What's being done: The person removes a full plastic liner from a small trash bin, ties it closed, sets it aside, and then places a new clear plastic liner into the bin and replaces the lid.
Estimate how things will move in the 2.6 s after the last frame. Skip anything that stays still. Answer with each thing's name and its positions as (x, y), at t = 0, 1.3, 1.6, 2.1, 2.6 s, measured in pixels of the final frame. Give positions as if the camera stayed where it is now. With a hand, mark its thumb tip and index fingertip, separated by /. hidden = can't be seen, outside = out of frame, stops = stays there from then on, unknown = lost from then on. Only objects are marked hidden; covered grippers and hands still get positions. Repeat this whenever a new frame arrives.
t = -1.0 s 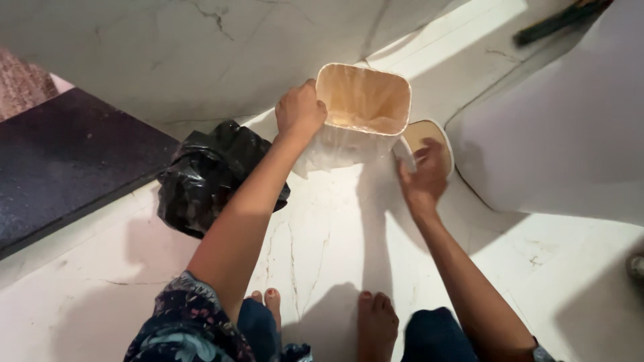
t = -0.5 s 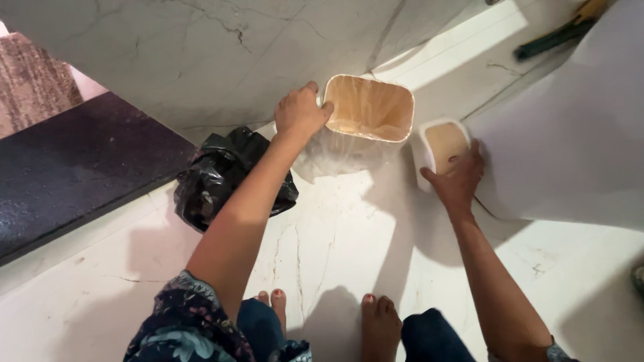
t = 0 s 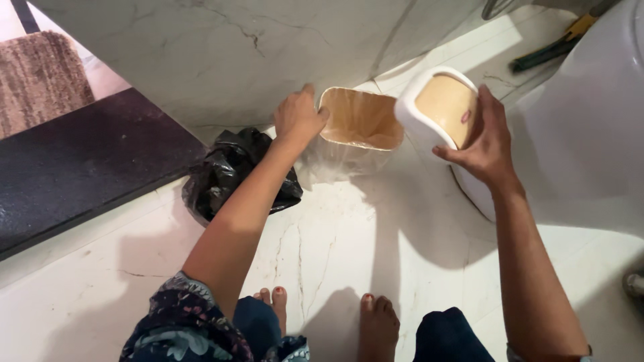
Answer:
white and tan swing bin lid: (441, 110) (356, 113) (353, 111) (354, 113) (359, 106)
right hand: (434, 154)/(483, 89) (373, 149)/(371, 75) (368, 147)/(370, 75) (367, 151)/(373, 80) (378, 134)/(408, 82)

